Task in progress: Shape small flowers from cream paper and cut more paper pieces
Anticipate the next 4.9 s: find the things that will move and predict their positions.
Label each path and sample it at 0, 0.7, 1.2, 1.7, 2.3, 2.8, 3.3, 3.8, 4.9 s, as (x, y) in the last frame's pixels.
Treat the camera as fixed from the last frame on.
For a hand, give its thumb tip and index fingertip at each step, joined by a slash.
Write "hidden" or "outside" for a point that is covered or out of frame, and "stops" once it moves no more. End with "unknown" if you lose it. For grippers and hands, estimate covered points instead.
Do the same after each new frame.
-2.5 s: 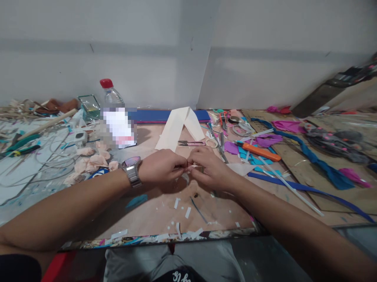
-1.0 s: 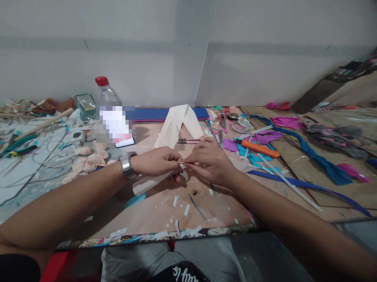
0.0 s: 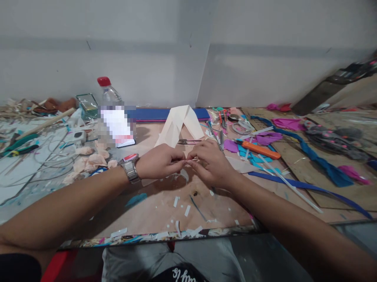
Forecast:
left hand: (188, 163)/(182, 170) (190, 163)/(182, 169) (190, 166)/(184, 170) (186, 168)/(180, 171) (188, 167)/(181, 173) (190, 166)/(182, 172) (190, 166)/(181, 171) (191, 166)/(183, 173) (195, 167)/(187, 177)

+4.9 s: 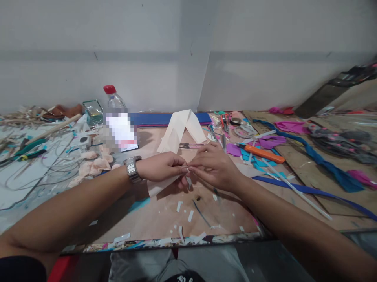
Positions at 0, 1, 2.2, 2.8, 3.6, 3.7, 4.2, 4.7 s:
left hand: (197, 171)/(190, 182) (191, 168)/(184, 175) (190, 165)/(189, 169) (189, 163)/(185, 169) (189, 164)/(185, 168) (189, 165)/(185, 168) (188, 166)/(185, 169) (188, 167)/(186, 171)

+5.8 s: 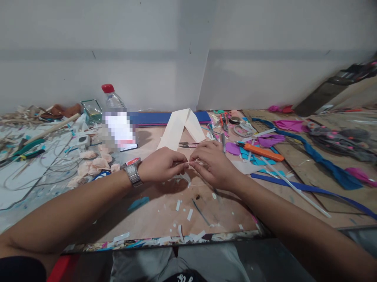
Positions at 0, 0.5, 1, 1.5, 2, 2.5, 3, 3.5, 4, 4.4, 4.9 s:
left hand: (189, 165)/(184, 173) (192, 166)/(185, 175) (191, 168)/(187, 179) (196, 172)/(187, 180) (192, 168)/(184, 175) (191, 164)/(185, 175) (190, 170)/(182, 180) (190, 167)/(179, 177) (179, 179)/(179, 186) (190, 179)/(186, 177) (189, 173)/(187, 177)
right hand: (191, 162)/(192, 164) (189, 165)/(190, 166) (190, 164)/(189, 166) (191, 165)/(188, 166) (190, 165)/(187, 166) (190, 165)/(191, 167) (189, 166)/(190, 168) (192, 163)/(194, 165) (197, 155)/(198, 157) (192, 163)/(194, 164) (193, 161)/(194, 164)

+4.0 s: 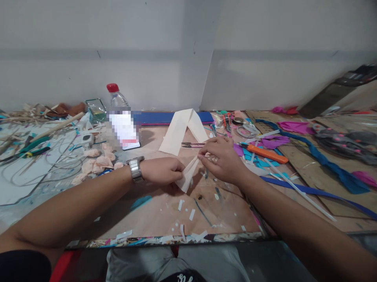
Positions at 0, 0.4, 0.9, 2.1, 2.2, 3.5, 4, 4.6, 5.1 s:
left hand: (182, 179)/(181, 186) (193, 179)/(188, 177) (191, 173)/(189, 178) (196, 168)/(189, 183) (196, 169)/(190, 183) (192, 166)/(186, 174) (192, 163)/(186, 172) (193, 164)/(188, 169) (195, 165)/(192, 169)
right hand: (200, 155)/(201, 158) (195, 163)/(196, 165) (196, 162)/(197, 164) (190, 168)/(192, 169) (191, 167)/(192, 169) (192, 162)/(193, 164) (194, 161)/(194, 162) (196, 160)/(195, 163) (195, 164)/(196, 165)

